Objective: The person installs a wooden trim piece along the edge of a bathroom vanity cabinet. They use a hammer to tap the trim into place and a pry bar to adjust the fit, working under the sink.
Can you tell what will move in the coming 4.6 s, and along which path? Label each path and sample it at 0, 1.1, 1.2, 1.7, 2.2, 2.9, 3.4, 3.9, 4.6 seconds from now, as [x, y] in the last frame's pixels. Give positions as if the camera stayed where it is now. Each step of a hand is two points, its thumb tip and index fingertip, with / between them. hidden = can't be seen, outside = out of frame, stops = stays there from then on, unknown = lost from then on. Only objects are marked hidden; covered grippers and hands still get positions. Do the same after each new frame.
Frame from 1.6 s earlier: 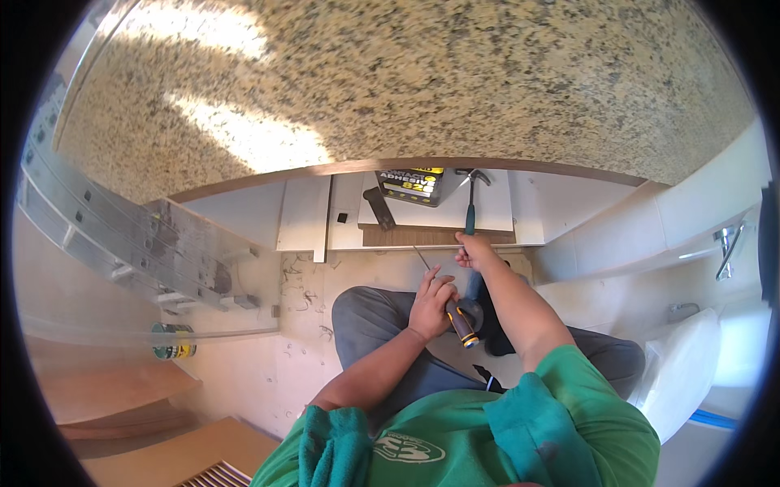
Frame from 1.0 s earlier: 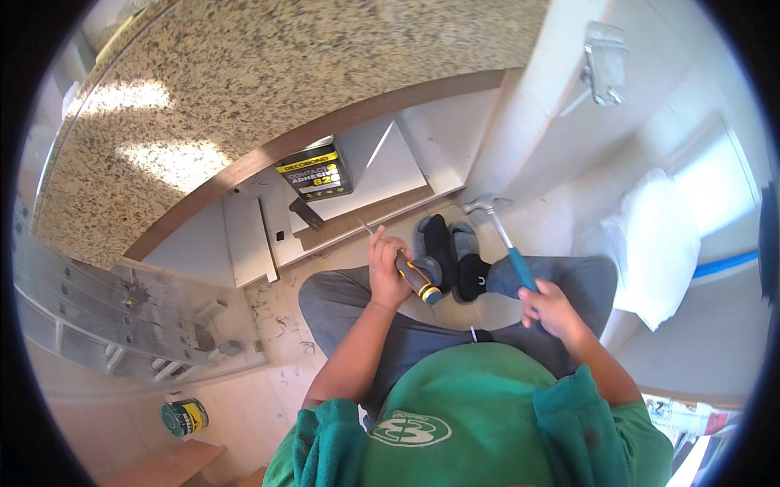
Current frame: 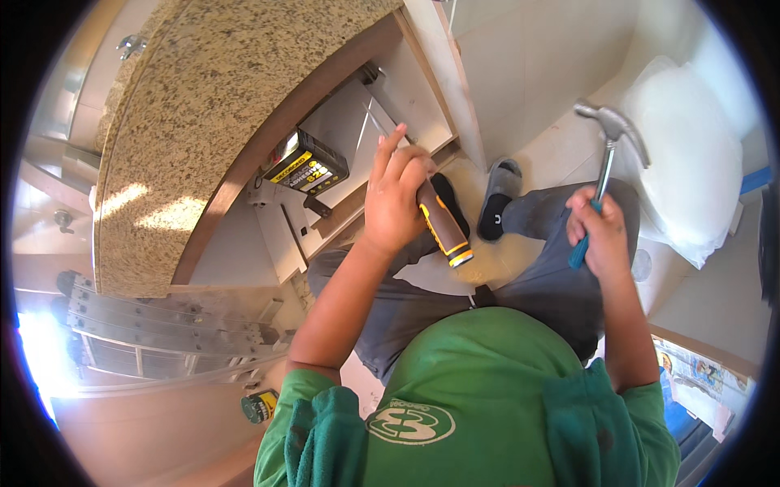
claw hammer with teal handle: [602, 185] [576, 166] [577, 167] [572, 167] [570, 167] [569, 167] hidden hidden hidden
chisel with brown and yellow handle: [425, 198] [472, 80] [472, 80] [474, 77] [477, 74] [479, 74] [480, 72] stops
left hand: [422, 175]/[430, 167] [466, 84]/[472, 63] [468, 83]/[474, 63] [466, 78]/[472, 59] [469, 77]/[474, 57] [471, 76]/[475, 55] [472, 72]/[475, 53] stops
right hand: [576, 191]/[575, 202] [558, 170]/[559, 188] [558, 170]/[560, 188] [553, 170]/[556, 187] stops

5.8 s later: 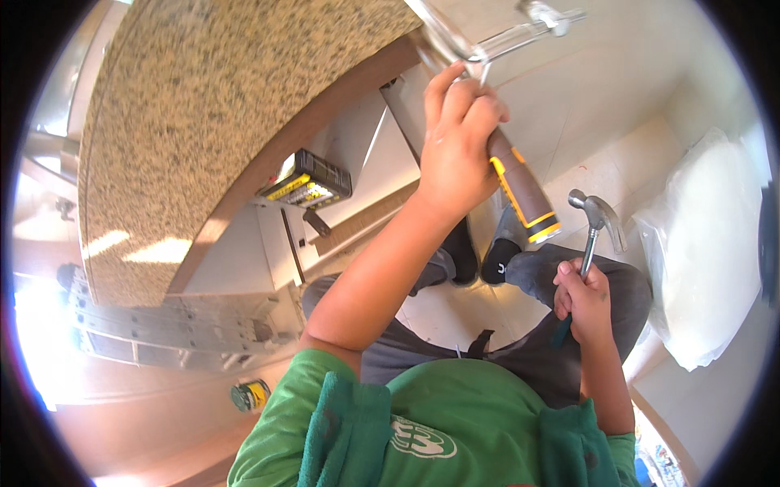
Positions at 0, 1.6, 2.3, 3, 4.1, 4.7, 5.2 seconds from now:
claw hammer with teal handle: [586, 263] [592, 267] [589, 263] [590, 264] [567, 312] [522, 274] [524, 267]
chisel with brown and yellow handle: [495, 144] [513, 133] [517, 129] [511, 133] [505, 136] [493, 136] [493, 136]
left hand: [496, 132]/[500, 117] [512, 137]/[511, 113] [515, 132]/[513, 107] [506, 137]/[510, 111] [501, 132]/[507, 113] [491, 133]/[499, 114] [490, 131]/[497, 115]
right hand: [562, 263]/[562, 280] [576, 259]/[574, 274] [573, 255]/[570, 270] [572, 257]/[570, 270] [538, 304]/[532, 311] [504, 278]/[500, 286] [501, 269]/[498, 269]

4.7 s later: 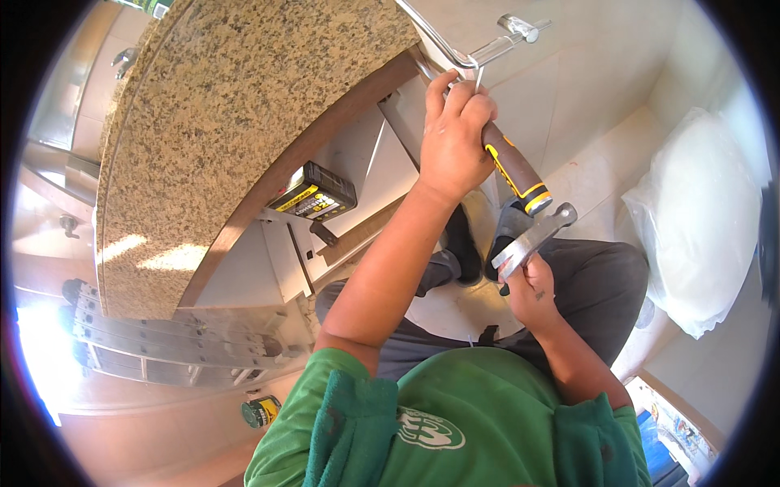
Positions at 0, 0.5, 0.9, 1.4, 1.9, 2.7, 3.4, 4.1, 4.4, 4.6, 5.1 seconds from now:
claw hammer with teal handle: [524, 258] [526, 249] [528, 242] [550, 252] [564, 277] [552, 265] [542, 252] [532, 235] [547, 237] stops
chisel with brown and yellow handle: [487, 134] [487, 134] [490, 133] [490, 131] [489, 131] [491, 128] [494, 126] [494, 125] [493, 132] [494, 138] [496, 147]
left hand: [485, 131]/[491, 114] [484, 130]/[490, 115] [488, 129]/[490, 111] [488, 127]/[491, 112] [488, 127]/[491, 112] [488, 126]/[492, 112] [489, 126]/[495, 111] [491, 124]/[494, 110] [489, 132]/[494, 119] [492, 141]/[497, 127] [495, 151]/[499, 137]
right hand: [509, 263]/[505, 271] [504, 253]/[502, 255] [504, 244]/[505, 248] [523, 243]/[521, 245] [527, 258]/[526, 256] [519, 246]/[513, 250] [512, 229]/[508, 240] [506, 222]/[511, 243] [525, 223]/[519, 234] stops

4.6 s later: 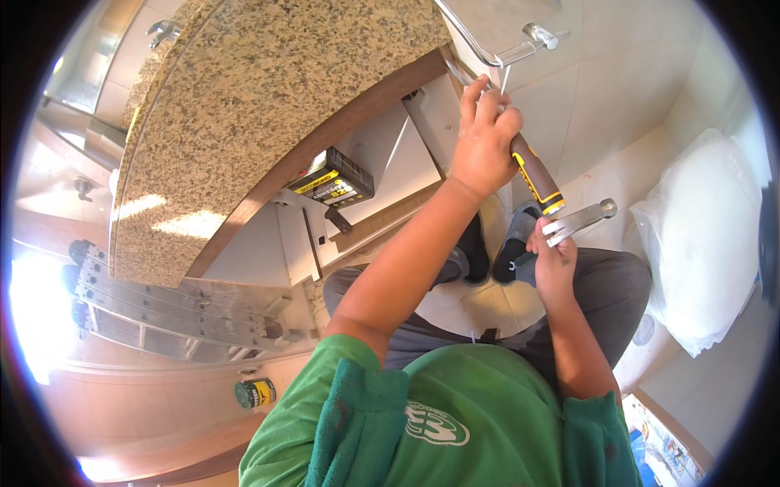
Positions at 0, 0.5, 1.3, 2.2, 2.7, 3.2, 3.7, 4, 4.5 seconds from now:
claw hammer with teal handle: [559, 237] [559, 236] [562, 239] [559, 241] [580, 244] [582, 238] [581, 237] [585, 236] [577, 239]
chisel with brown and yellow handle: [513, 139] [514, 148] [517, 142] [521, 134] [533, 176] [503, 178] [525, 136] [526, 168] [507, 144]
left hand: [512, 141]/[517, 128] [514, 152]/[518, 138] [513, 138]/[520, 125] [520, 128]/[521, 110] [521, 180]/[527, 164] [496, 172]/[504, 157] [520, 132]/[519, 112] [515, 170]/[525, 154] [506, 142]/[507, 123]
right hand: [538, 224]/[532, 231] [536, 228]/[533, 232] [541, 221]/[536, 238] [547, 219]/[541, 242] [570, 219]/[558, 242] [588, 209]/[575, 236] [584, 213]/[571, 235] [587, 210]/[573, 234] [580, 211]/[567, 231]

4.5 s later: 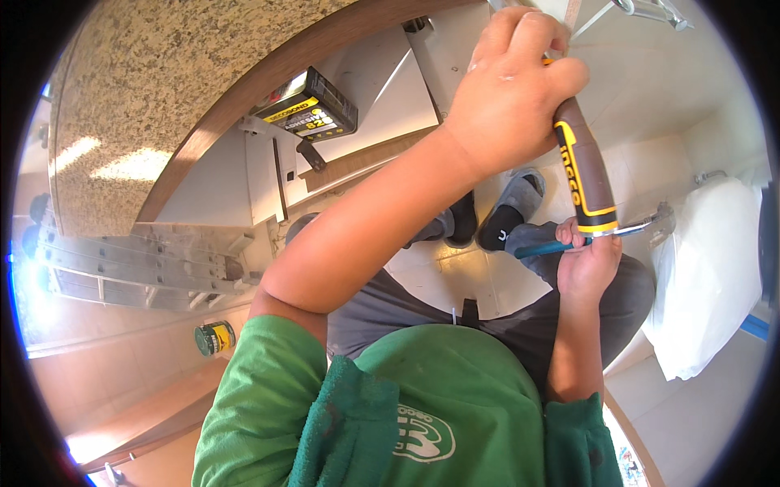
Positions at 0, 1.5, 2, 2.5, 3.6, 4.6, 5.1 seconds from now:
claw hammer with teal handle: [600, 237] [596, 235] [596, 234] hidden [649, 218] stops
chisel with brown and yellow handle: [562, 107] [594, 86] [594, 86] [595, 86] [579, 88] stops
left hand: [559, 104]/[571, 82] [589, 78]/[592, 60] [590, 77]/[591, 59] [590, 76]/[591, 58] [574, 87]/[585, 68] stops

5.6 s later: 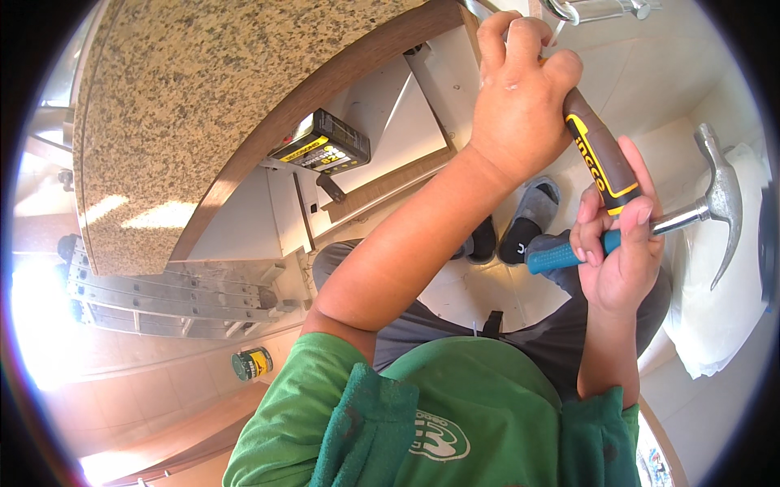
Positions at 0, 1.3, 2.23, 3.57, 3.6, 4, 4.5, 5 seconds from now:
chisel with brown and yellow handle: [569, 100] [567, 101] [570, 100] [555, 110] [553, 110] [540, 110] [530, 107] [562, 110]
left hand: [562, 101]/[566, 80] [559, 100]/[566, 81] [561, 100]/[568, 79] [546, 96]/[564, 86] [545, 97]/[563, 86] [539, 95]/[554, 85] [530, 89]/[550, 82] [547, 98]/[559, 73]
right hand: [655, 201]/[612, 141] [651, 199]/[610, 142] [651, 196]/[611, 142] [630, 202]/[600, 146] [626, 203]/[600, 147] [600, 213]/[587, 149] [592, 224]/[581, 152] [634, 216]/[604, 144]

